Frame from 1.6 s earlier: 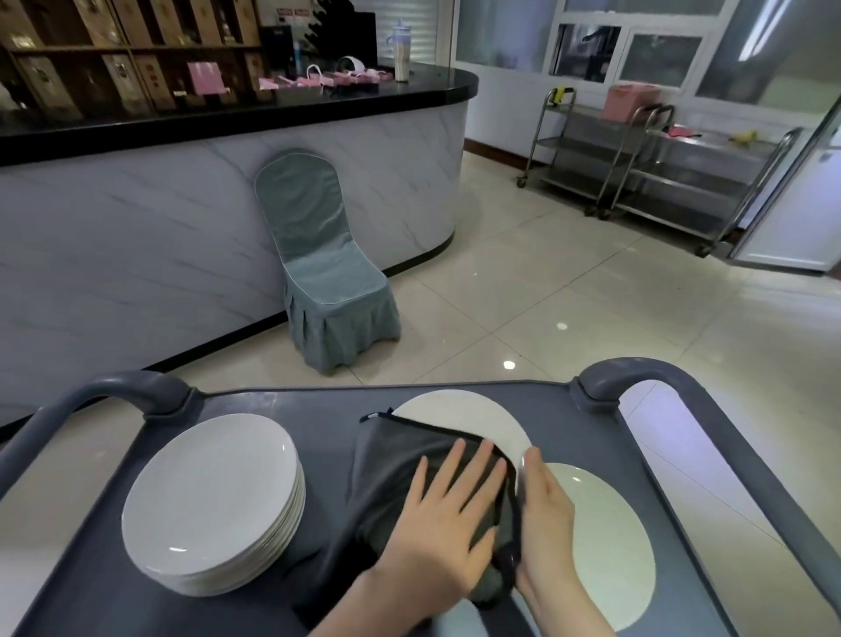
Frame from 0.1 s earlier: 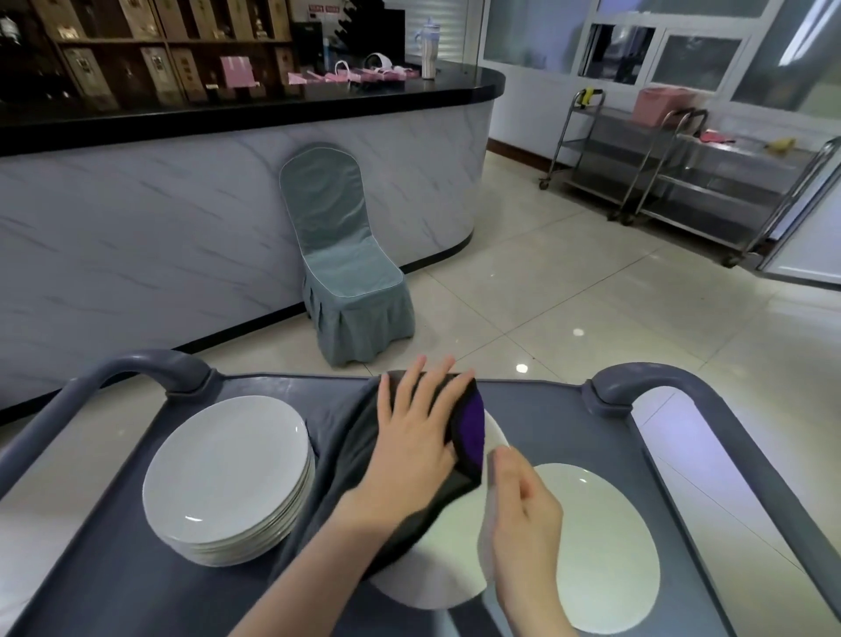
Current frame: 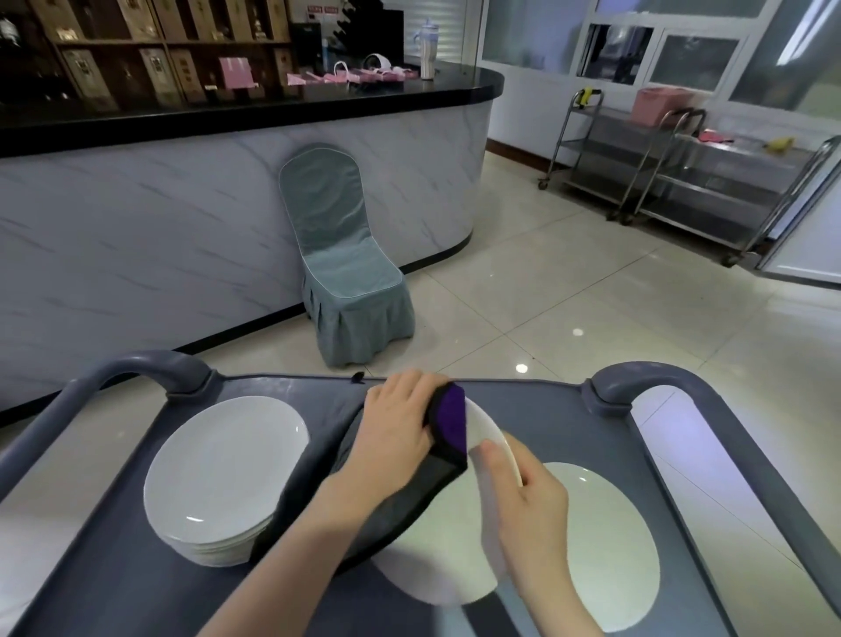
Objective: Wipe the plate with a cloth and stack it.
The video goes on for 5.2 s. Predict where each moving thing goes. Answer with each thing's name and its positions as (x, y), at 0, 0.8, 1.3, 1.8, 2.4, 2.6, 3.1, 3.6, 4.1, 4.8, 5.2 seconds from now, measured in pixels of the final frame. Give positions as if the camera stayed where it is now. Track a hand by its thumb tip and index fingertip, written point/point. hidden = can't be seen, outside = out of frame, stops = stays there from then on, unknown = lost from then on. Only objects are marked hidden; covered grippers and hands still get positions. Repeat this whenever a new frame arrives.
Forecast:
white round plate: (434, 510) (458, 507) (451, 522) (443, 453) (472, 528) (457, 515) (459, 496) (446, 445) (448, 512) (461, 522) (463, 531)
gray and purple cloth: (374, 473) (385, 486) (383, 490) (391, 513) (400, 508) (382, 516) (377, 517) (386, 501) (374, 489) (385, 502) (385, 511)
left hand: (433, 414)/(447, 387) (426, 412)/(411, 424) (432, 425)/(421, 438) (367, 438)/(382, 455) (422, 441)/(423, 451) (400, 431)/(395, 455) (386, 435)/(385, 459) (367, 417)/(382, 432) (407, 424)/(402, 440) (426, 437)/(420, 448) (441, 444)/(432, 456)
right hand: (485, 443)/(471, 451) (498, 430)/(480, 433) (488, 444)/(470, 452) (512, 448)/(505, 438) (489, 432)/(513, 468) (507, 436)/(527, 477) (511, 421)/(535, 461) (531, 410)/(528, 459) (465, 432)/(464, 440) (473, 435)/(505, 467) (463, 440)/(504, 470)

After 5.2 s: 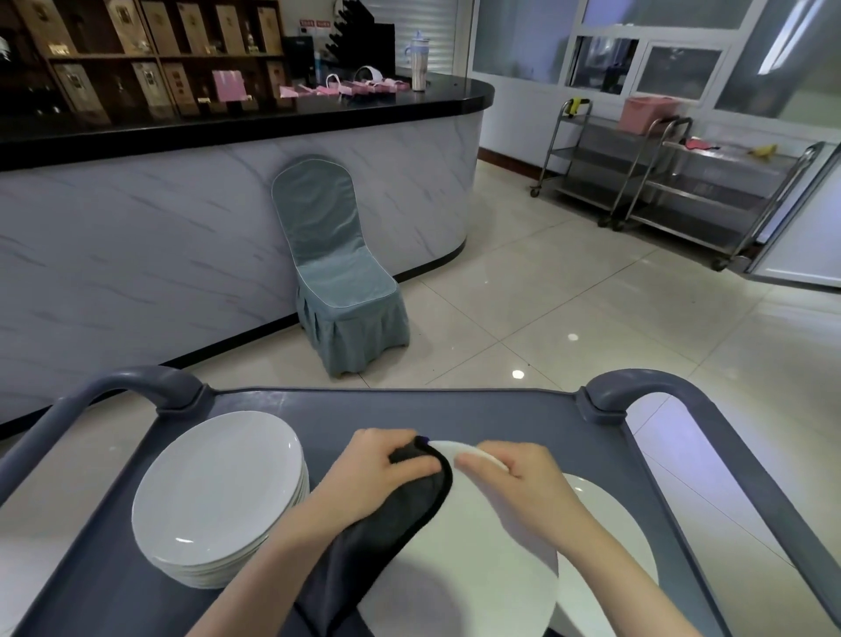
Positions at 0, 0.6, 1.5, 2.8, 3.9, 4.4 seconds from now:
white round plate: (457, 548) (425, 457) (448, 534) (436, 536) (434, 469) (454, 534)
gray and purple cloth: (378, 528) (371, 521) (370, 515) (361, 514) (384, 530) (383, 509)
left hand: (434, 458)/(425, 471) (345, 433)/(359, 450) (417, 446)/(410, 457) (411, 443)/(410, 451) (359, 455)/(371, 460) (424, 442)/(421, 454)
right hand: (456, 454)/(498, 484) (487, 427)/(482, 425) (454, 445)/(479, 474) (455, 444)/(440, 452) (502, 439)/(485, 458) (449, 436)/(471, 464)

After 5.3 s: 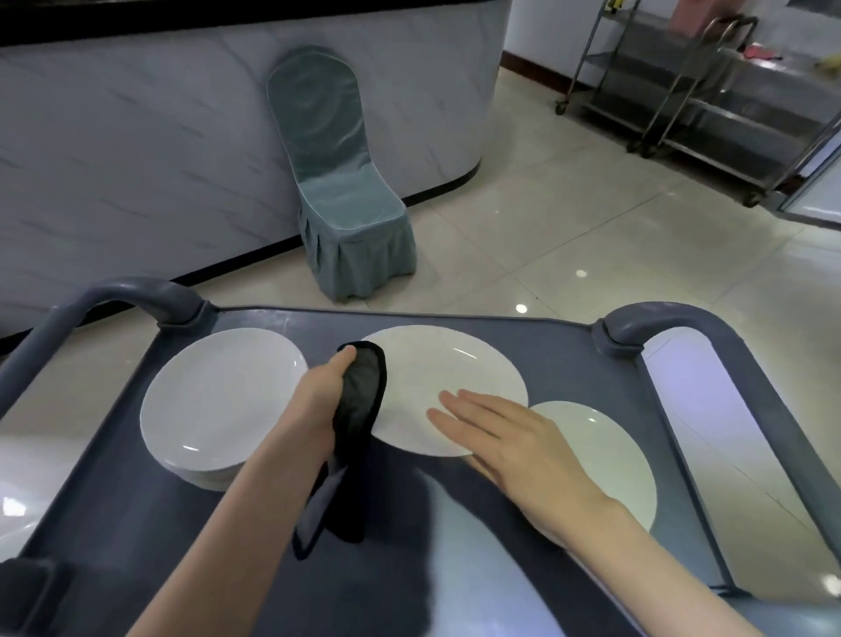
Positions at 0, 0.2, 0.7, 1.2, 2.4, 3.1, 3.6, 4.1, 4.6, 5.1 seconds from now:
white round plate: (438, 390) (433, 404) (482, 429) (473, 459) (474, 445) (492, 366) (464, 336) (488, 418) (495, 407) (496, 413)
gray and purple cloth: (346, 440) (398, 414) (388, 423) (381, 424) (374, 401) (369, 420) (383, 419) (382, 426) (383, 426) (382, 433)
left hand: (352, 344)/(362, 362) (377, 330)/(399, 345) (456, 344)/(450, 303) (463, 361)/(466, 314) (467, 370)/(481, 317) (434, 405)/(419, 344) (490, 390)/(507, 326) (469, 368)/(476, 311) (470, 367)/(460, 315) (459, 386)/(453, 334)
right hand: (463, 442)/(437, 413) (426, 425)/(397, 418) (506, 365)/(500, 425) (503, 360)/(494, 425) (513, 359)/(487, 378) (568, 321)/(538, 330) (512, 373)/(479, 363) (517, 371)/(482, 367) (531, 367)/(494, 369) (530, 372)/(493, 375)

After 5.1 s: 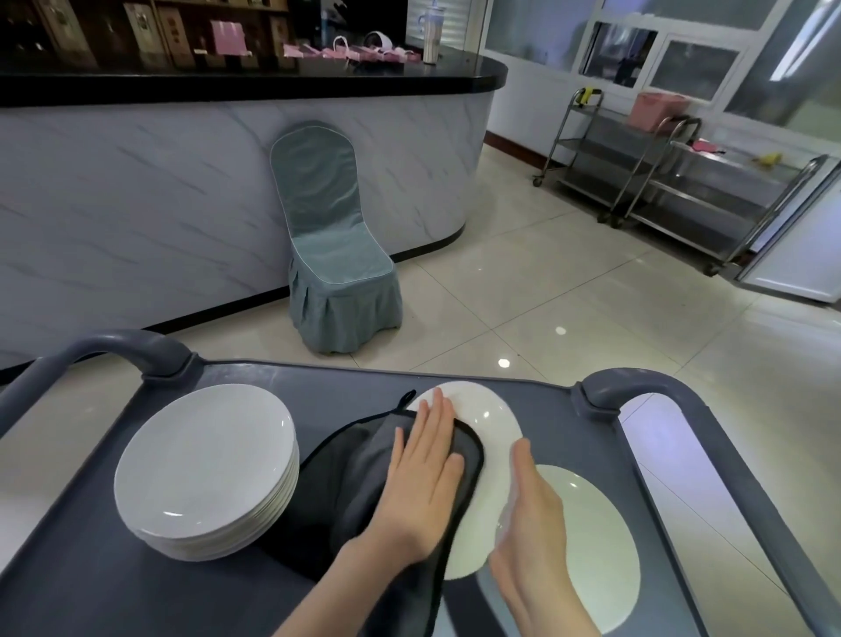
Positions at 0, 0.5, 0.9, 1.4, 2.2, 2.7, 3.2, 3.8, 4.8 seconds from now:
white round plate: (481, 479) (489, 482) (479, 448) (362, 450) (215, 452) (209, 455) stops
white round plate: (586, 549) (586, 549) (586, 549) (586, 549) (586, 549) (586, 549) (586, 549) (586, 549) (499, 521)
left hand: (445, 451)/(440, 399) (454, 435)/(451, 385) (405, 448)/(411, 431) (320, 447)/(320, 419) (142, 485)/(150, 469) (131, 487)/(139, 455) (177, 461)/(178, 432) (484, 513)/(476, 489) (441, 502)/(443, 482)
right hand: (513, 438)/(478, 441) (521, 435)/(487, 442) (500, 422)/(503, 474) (346, 485)/(339, 455) (295, 453)/(294, 420) (287, 451)/(295, 422) (327, 450)/(320, 437) (567, 541)/(582, 513) (555, 509)/(555, 496)

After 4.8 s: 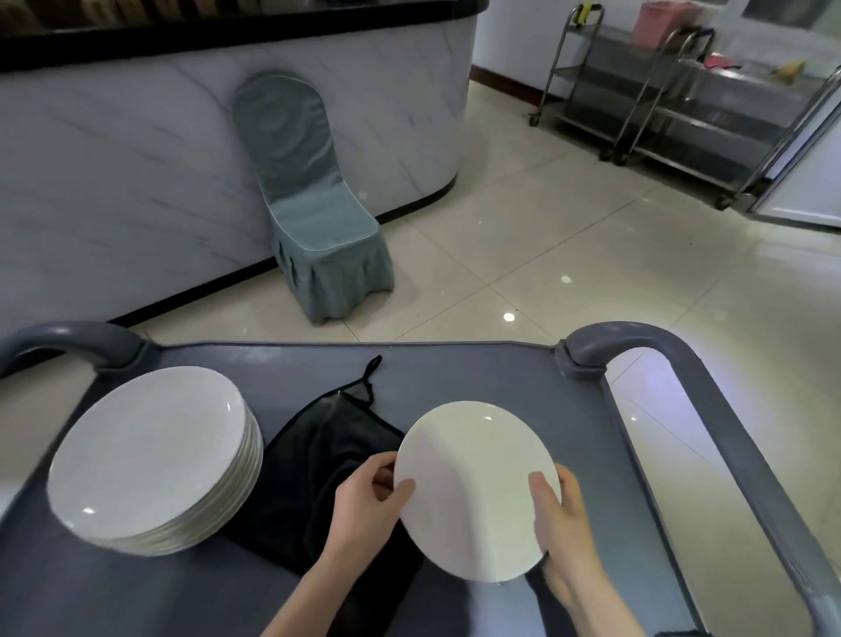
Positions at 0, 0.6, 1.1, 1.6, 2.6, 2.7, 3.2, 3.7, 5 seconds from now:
white round plate: (477, 491) (445, 488) (456, 493) (437, 493) (436, 456) (424, 442) (444, 461) (451, 451) (434, 456)
gray and purple cloth: (322, 486) (322, 480) (346, 484) (321, 498) (358, 495) (350, 500) (331, 497) (326, 484) (332, 451)
left hand: (406, 481)/(409, 460) (364, 508)/(359, 456) (322, 484)/(311, 444) (318, 449)/(315, 450) (386, 514)/(396, 458) (428, 543)/(441, 486) (387, 531)/(392, 492) (385, 500)/(390, 440) (346, 398)/(353, 419)
right hand: (531, 479)/(532, 465) (493, 451)/(482, 455) (502, 459)/(490, 463) (491, 454)/(473, 468) (505, 420)/(476, 438) (484, 433)/(459, 442) (509, 425)/(483, 440) (518, 417)/(491, 433) (485, 406)/(468, 401)

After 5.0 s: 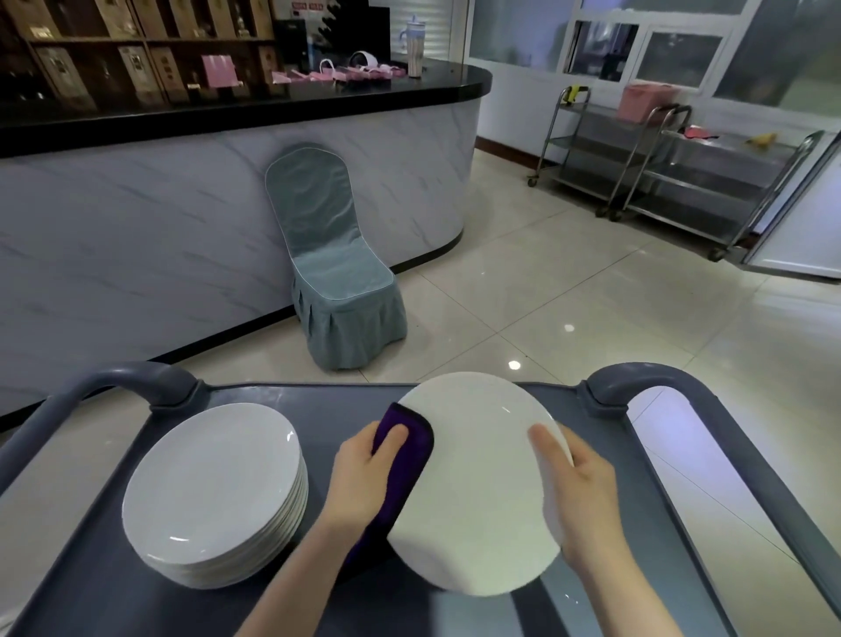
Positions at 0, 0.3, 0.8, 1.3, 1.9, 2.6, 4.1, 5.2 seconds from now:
white round plate: (480, 483) (459, 542) (464, 458) (486, 514) (482, 492) (456, 452) (448, 550) (469, 481)
gray and purple cloth: (396, 473) (410, 488) (396, 469) (410, 484) (401, 487) (393, 483) (400, 493) (392, 482)
left hand: (401, 428)/(407, 447) (449, 453)/(430, 460) (386, 423)/(394, 445) (421, 435)/(423, 456) (411, 430)/(406, 456) (379, 433)/(393, 448) (429, 456)/(410, 467) (386, 442)/(396, 455)
right hand: (530, 432)/(516, 426) (478, 456)/(462, 462) (527, 441)/(525, 436) (515, 419)/(519, 451) (537, 419)/(536, 456) (534, 449)/(512, 452) (467, 453)/(466, 484) (508, 413)/(511, 444)

